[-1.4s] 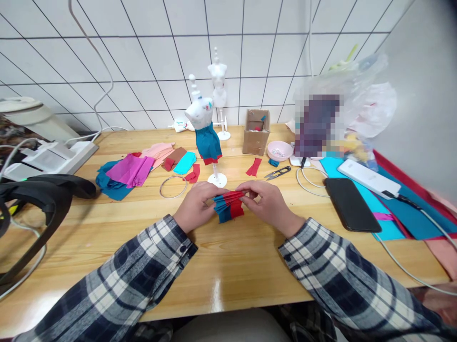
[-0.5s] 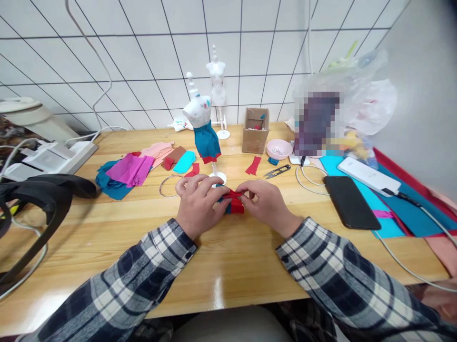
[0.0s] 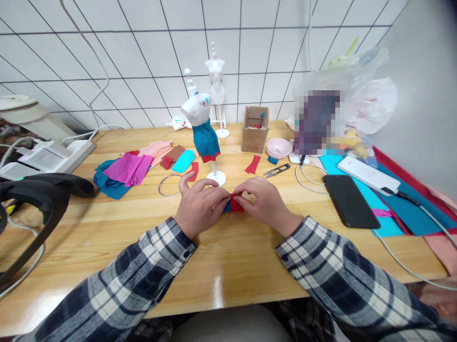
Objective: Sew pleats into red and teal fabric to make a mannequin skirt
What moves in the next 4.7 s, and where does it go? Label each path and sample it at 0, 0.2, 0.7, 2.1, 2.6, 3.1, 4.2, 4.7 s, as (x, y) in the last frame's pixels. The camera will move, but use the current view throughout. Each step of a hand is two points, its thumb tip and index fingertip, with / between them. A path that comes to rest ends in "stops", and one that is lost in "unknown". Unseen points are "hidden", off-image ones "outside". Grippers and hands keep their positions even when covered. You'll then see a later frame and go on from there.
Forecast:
red and teal fabric piece: (233, 203) (233, 203) (231, 204) (220, 199) stops
thin white tape roll: (171, 185) (171, 185) (171, 185) (222, 195) (212, 184) (214, 185) (210, 192) (212, 195)
left hand: (226, 196)/(228, 196) (226, 196)/(228, 193) (229, 200)/(229, 193) (215, 210)/(215, 212) (220, 200)/(228, 196) (216, 203)/(228, 199) (220, 208)/(224, 203) (219, 204)/(222, 205)
right hand: (236, 197)/(234, 196) (238, 193)/(238, 196) (236, 194)/(233, 195) (237, 197)/(233, 170) (225, 197)/(231, 175) (223, 199)/(227, 188) (226, 199)/(227, 199) (225, 200)/(225, 200)

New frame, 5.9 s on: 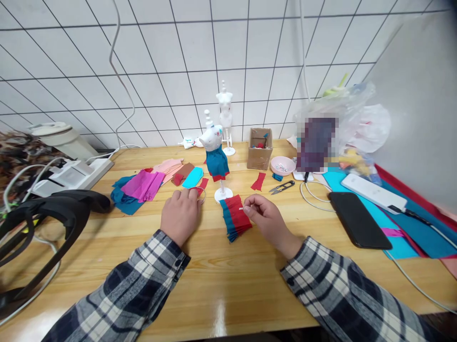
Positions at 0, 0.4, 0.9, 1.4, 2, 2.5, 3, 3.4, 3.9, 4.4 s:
small white tape strip: (243, 209) (235, 220) (234, 222) (234, 223) (227, 212) (231, 217) (234, 220) (232, 221) (229, 220) (230, 218)
left hand: (202, 199)/(196, 199) (233, 225)/(231, 223) (234, 225)/(228, 226) (232, 224)/(229, 224) (227, 216)/(230, 219) (228, 223)/(234, 221) (229, 225)/(233, 225) (230, 225)/(230, 228) (225, 220)/(227, 225) (228, 220)/(233, 222)
right hand: (244, 209)/(246, 211) (238, 219)/(239, 222) (236, 221)/(239, 223) (236, 222)/(238, 224) (241, 213)/(239, 193) (236, 221)/(234, 221) (238, 223)/(237, 224) (235, 224)/(234, 225) (234, 221)/(230, 221) (234, 220)/(232, 217)

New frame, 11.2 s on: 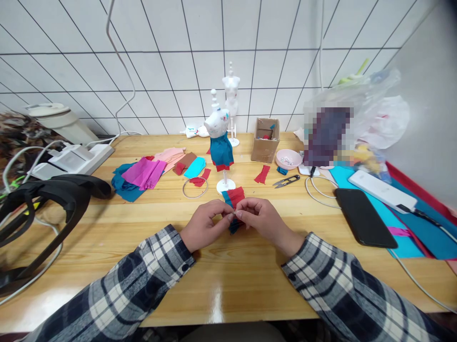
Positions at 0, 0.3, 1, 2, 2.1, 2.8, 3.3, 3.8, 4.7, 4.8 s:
small white tape strip: (234, 213) (235, 211) (230, 214) (254, 190) (261, 180) hidden hidden hidden hidden hidden
left hand: (233, 215)/(234, 219) (234, 214)/(232, 220) (229, 213)/(230, 219) (229, 215)/(233, 218) (228, 214)/(232, 218) (227, 213)/(232, 214) (228, 216)/(234, 216) (231, 216)/(235, 216) (260, 221)/(255, 211) (261, 222)/(255, 212)
right hand: (235, 213)/(237, 216) (235, 213)/(235, 216) (234, 217)/(232, 216) (254, 188)/(260, 191) (257, 179)/(265, 181) (277, 133)/(267, 129) (233, 212)/(230, 208) (238, 211)/(237, 213) (265, 194)/(262, 196) (265, 195)/(261, 197)

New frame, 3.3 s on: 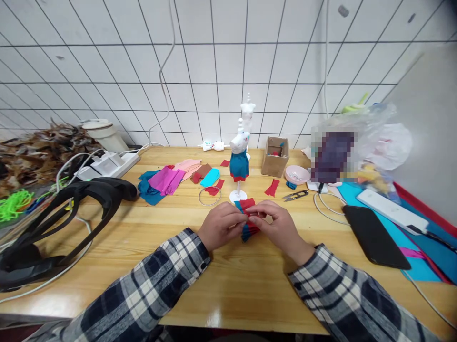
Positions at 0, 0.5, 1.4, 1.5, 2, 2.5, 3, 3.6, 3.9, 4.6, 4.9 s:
left hand: (244, 222)/(249, 223) (246, 223)/(250, 223) (272, 231)/(267, 221) (273, 231)/(267, 222) (276, 235)/(269, 224) (277, 235)/(269, 222) (275, 238)/(270, 220) (269, 231)/(269, 218) stops
right hand: (249, 219)/(246, 215) (253, 218)/(252, 220) (277, 206)/(273, 208) (276, 206)/(273, 208) (276, 207)/(273, 210) (277, 208)/(274, 210) (279, 204)/(278, 210) (278, 209)/(268, 210) (279, 207)/(270, 208) (277, 208)/(269, 210) (277, 208)/(274, 211)

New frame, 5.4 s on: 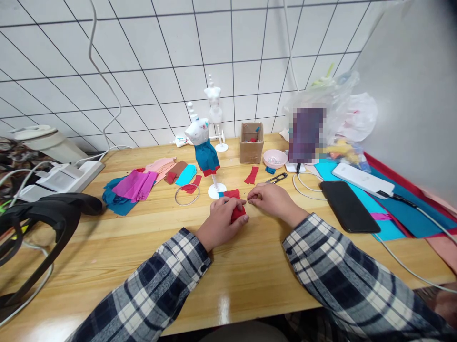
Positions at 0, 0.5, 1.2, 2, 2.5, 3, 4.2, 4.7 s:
left hand: (247, 217)/(246, 207) (247, 221)/(243, 214) (250, 223)/(248, 202) (250, 223)/(248, 203) (251, 224)/(249, 203) (253, 224)/(249, 203) (249, 219)/(243, 213) (247, 217)/(241, 213)
right hand: (251, 199)/(249, 201) (255, 198)/(253, 202) (259, 192)/(256, 193) (255, 198)/(254, 200) (258, 196)/(252, 199) (262, 198)/(252, 198) (256, 197)/(258, 197) (260, 201)/(259, 202)

